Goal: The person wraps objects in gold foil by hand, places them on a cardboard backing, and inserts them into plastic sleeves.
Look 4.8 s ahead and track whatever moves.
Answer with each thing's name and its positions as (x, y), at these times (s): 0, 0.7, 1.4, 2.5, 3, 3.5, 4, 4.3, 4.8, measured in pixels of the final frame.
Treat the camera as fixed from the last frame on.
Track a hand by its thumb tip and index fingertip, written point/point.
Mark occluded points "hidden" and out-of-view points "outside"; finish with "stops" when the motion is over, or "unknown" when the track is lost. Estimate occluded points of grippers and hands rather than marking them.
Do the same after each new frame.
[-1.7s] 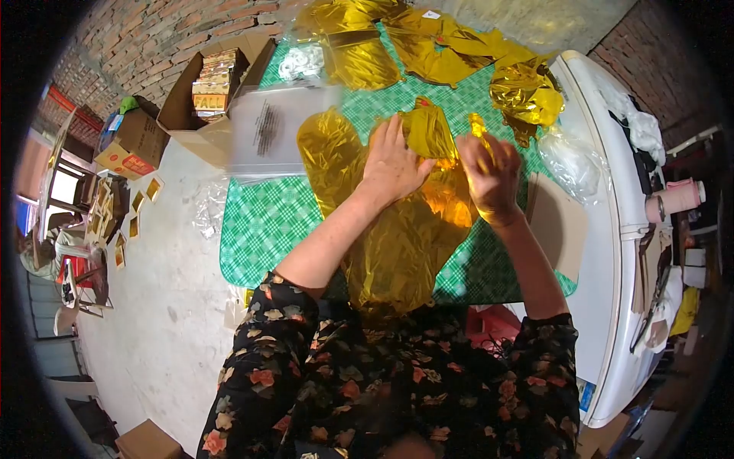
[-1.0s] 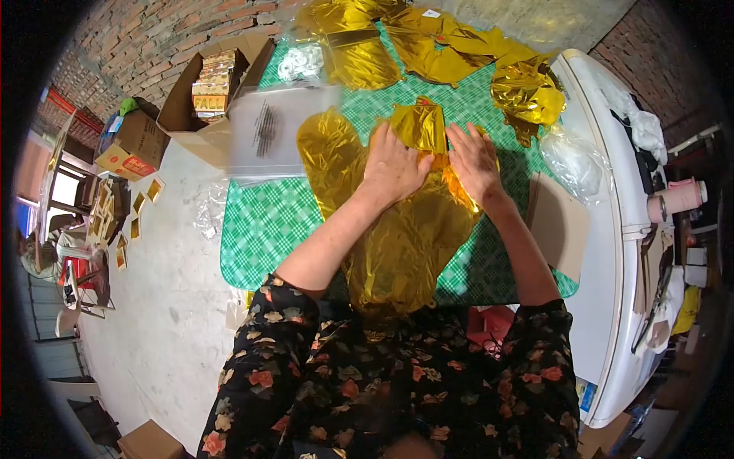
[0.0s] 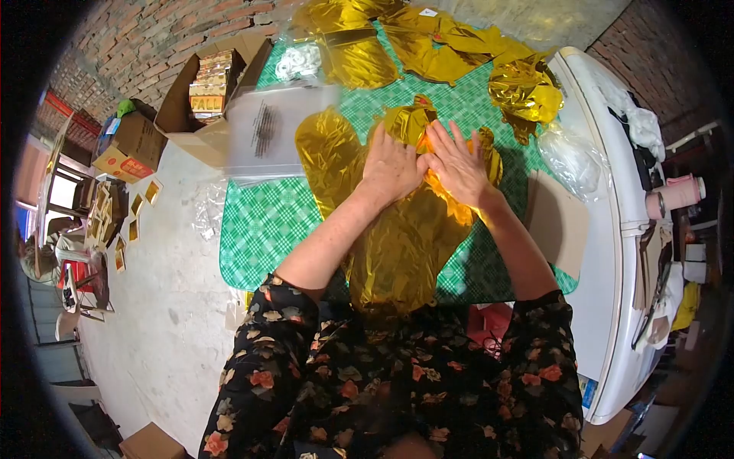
flat gold foil balloon: (401, 215) (401, 207) (400, 207) (389, 207) (387, 215) (391, 213) (391, 214) (390, 214) (396, 212)
left hand: (426, 156)/(412, 131) (442, 138)/(442, 115) (429, 132)/(432, 109) (408, 117)/(407, 85) (348, 190)/(345, 158) (350, 189)/(345, 160) (348, 189)/(345, 159) (368, 187)/(365, 152) (396, 181)/(397, 146)
right hand: (427, 158)/(432, 129) (425, 161)/(429, 133) (424, 163)/(433, 131) (421, 193)/(433, 156) (423, 185)/(427, 150) (420, 185)/(425, 153) (421, 185)/(425, 153) (420, 184)/(425, 153) (430, 179)/(439, 147)

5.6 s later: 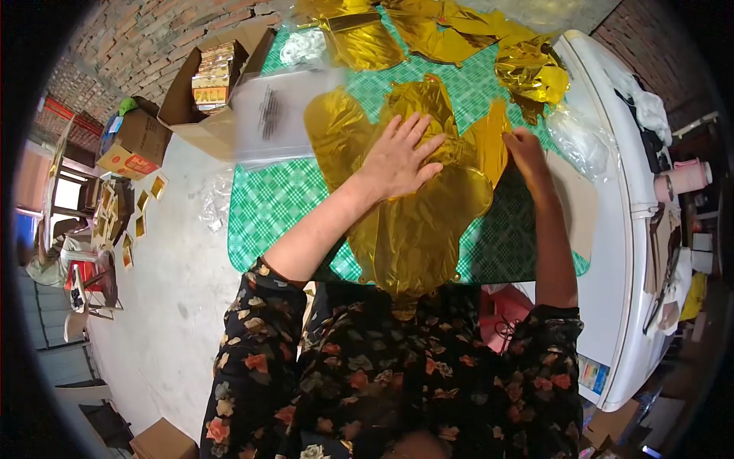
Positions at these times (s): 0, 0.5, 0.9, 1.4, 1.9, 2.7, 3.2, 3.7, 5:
flat gold foil balloon: (411, 193) (407, 194) (408, 196) (407, 194) (407, 194) (405, 196) (404, 195) (404, 197) (404, 208)
left hand: (439, 166)/(442, 133) (433, 169)/(437, 139) (433, 165)/(444, 135) (438, 169)/(449, 131) (431, 165)/(441, 133) (407, 133)/(394, 128) (445, 157)/(449, 126) stops
right hand: (501, 134)/(505, 142) (473, 125)/(470, 123) (462, 169)/(465, 141) (453, 169)/(460, 139) (449, 170)/(454, 138) (448, 170)/(453, 140) (447, 171)/(452, 139) (448, 205)/(453, 170) (452, 284)/(459, 255)

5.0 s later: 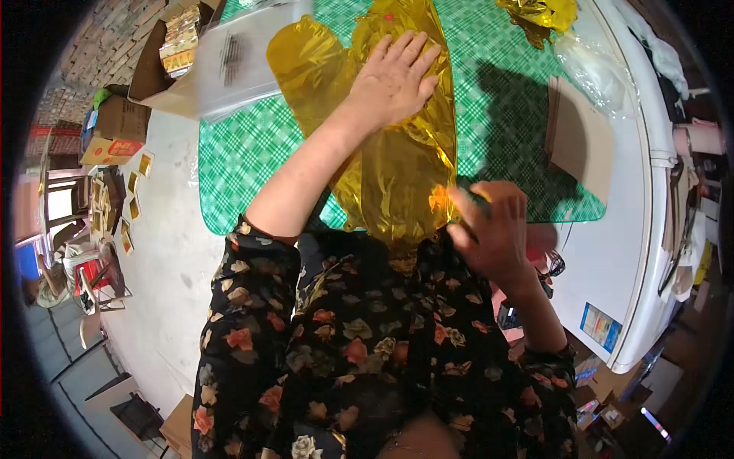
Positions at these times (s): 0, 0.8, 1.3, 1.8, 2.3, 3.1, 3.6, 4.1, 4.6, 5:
flat gold foil balloon: (392, 138) (393, 135) (394, 134) (394, 138) (394, 128) (391, 123) (391, 128) (391, 126) (385, 126) (382, 126)
left hand: (435, 79)/(435, 45) (443, 82)/(443, 47) (438, 84)/(442, 52) (438, 86)/(443, 51) (436, 89)/(442, 53) (436, 87)/(441, 50) (436, 89)/(437, 54) (433, 82)/(429, 40) (285, 122)/(274, 101) (282, 111)/(291, 108)
right hand: (455, 226)/(462, 191) (425, 222)/(459, 170) (427, 221)/(465, 176) (418, 194)/(446, 132) (436, 124)/(447, 83) (418, 23)/(427, 1) (433, 6)/outside (424, 19)/(418, 10) (393, 45)/(396, 25) (392, 47)/(394, 25)

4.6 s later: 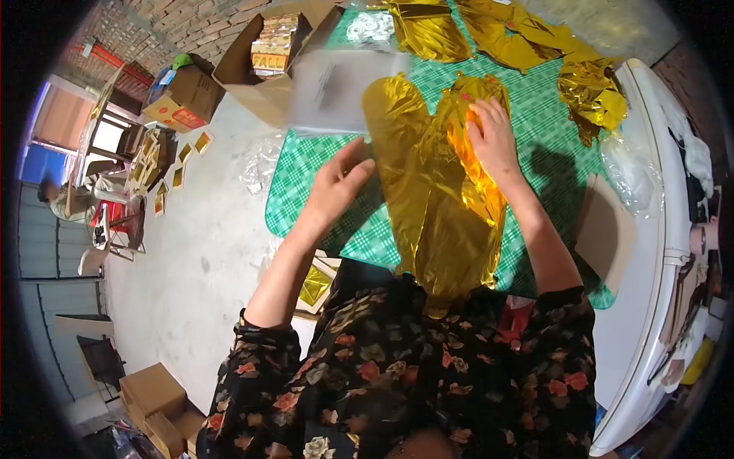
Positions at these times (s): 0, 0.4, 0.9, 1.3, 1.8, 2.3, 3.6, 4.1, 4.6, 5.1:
flat gold foil balloon: (445, 189) (444, 190) (445, 188) (443, 190) (445, 189) (443, 191) (436, 197) (436, 194) (447, 174) (442, 179)
left hand: (372, 163)/(363, 139) (372, 152)/(376, 151) (401, 143)/(399, 156) (411, 136)/(407, 143) (393, 131)/(394, 136) (384, 166)/(377, 154) (476, 324)/(472, 260) (456, 297)/(471, 256) (441, 263)/(441, 247) (443, 250)/(443, 229)
right hand: (469, 121)/(475, 103) (468, 123)/(474, 103) (466, 121)/(474, 102) (465, 125)/(471, 104) (470, 122)/(477, 104) (471, 122)/(479, 104) (466, 119)/(473, 99) (467, 120)/(474, 101) (469, 121)/(475, 103) (491, 154)/(487, 129)

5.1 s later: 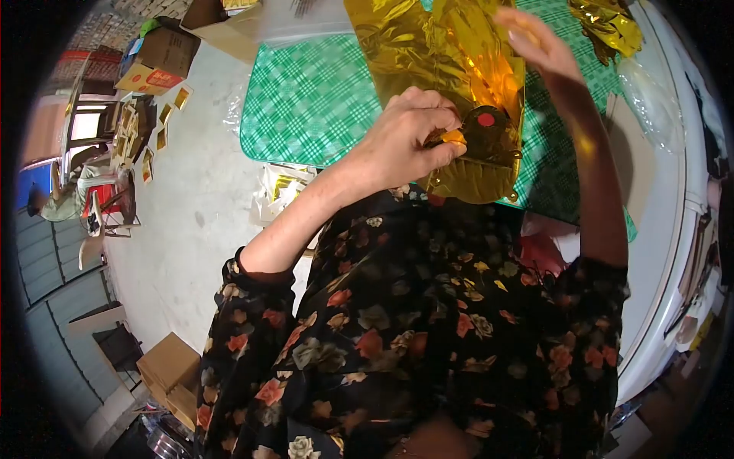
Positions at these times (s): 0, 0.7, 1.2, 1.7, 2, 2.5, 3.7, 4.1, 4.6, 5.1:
flat gold foil balloon: (447, 69) (455, 78) (454, 78) (454, 77) (454, 75) (453, 78) (445, 78) (443, 78) (440, 81) (445, 90)
left hand: (455, 154)/(453, 128) (430, 187)/(419, 168) (454, 206)/(465, 185) (455, 199)/(460, 186) (450, 191)/(456, 179) (434, 191)/(444, 179) (385, 191)/(386, 181) (394, 192)/(395, 176) (397, 191)/(393, 176) (366, 149)/(365, 137)
right hand: (505, 42)/(497, 20) (505, 158)/(508, 149) (506, 157)/(511, 147) (508, 156)/(512, 148) (509, 156)/(513, 147) (507, 156)/(512, 146) (506, 156)/(511, 146) (505, 156)/(510, 147) (494, 173)/(501, 157) (481, 231)/(492, 177)

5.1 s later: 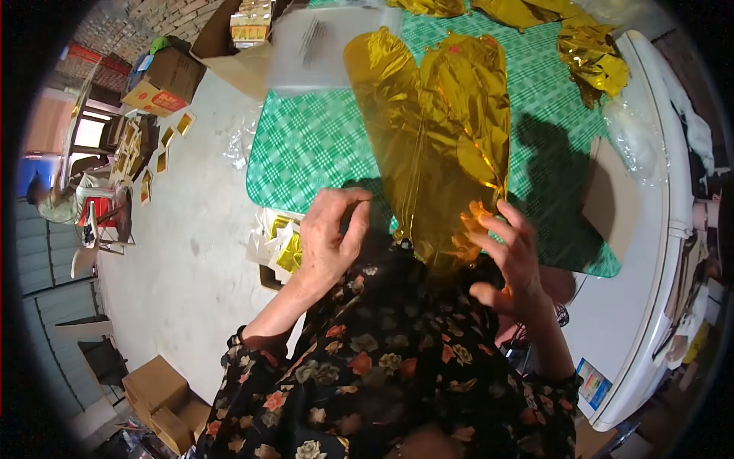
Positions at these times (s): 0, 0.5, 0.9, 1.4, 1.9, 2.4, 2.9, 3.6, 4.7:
left hand: (365, 205)/(365, 194) (435, 154)/(443, 107) (435, 159)/(446, 117) (436, 159)/(446, 118) (455, 150)/(467, 104) (503, 124)/(509, 96) (496, 115)/(502, 90) (487, 110)/(497, 85) (384, 90)/(362, 64)
right hand: (467, 279)/(478, 232) (486, 157)/(507, 115) (476, 153)/(495, 114) (472, 154)/(489, 114) (471, 154)/(487, 114) (469, 154)/(486, 117) (469, 154)/(487, 118) (466, 192)/(489, 146) (474, 96)/(477, 76)

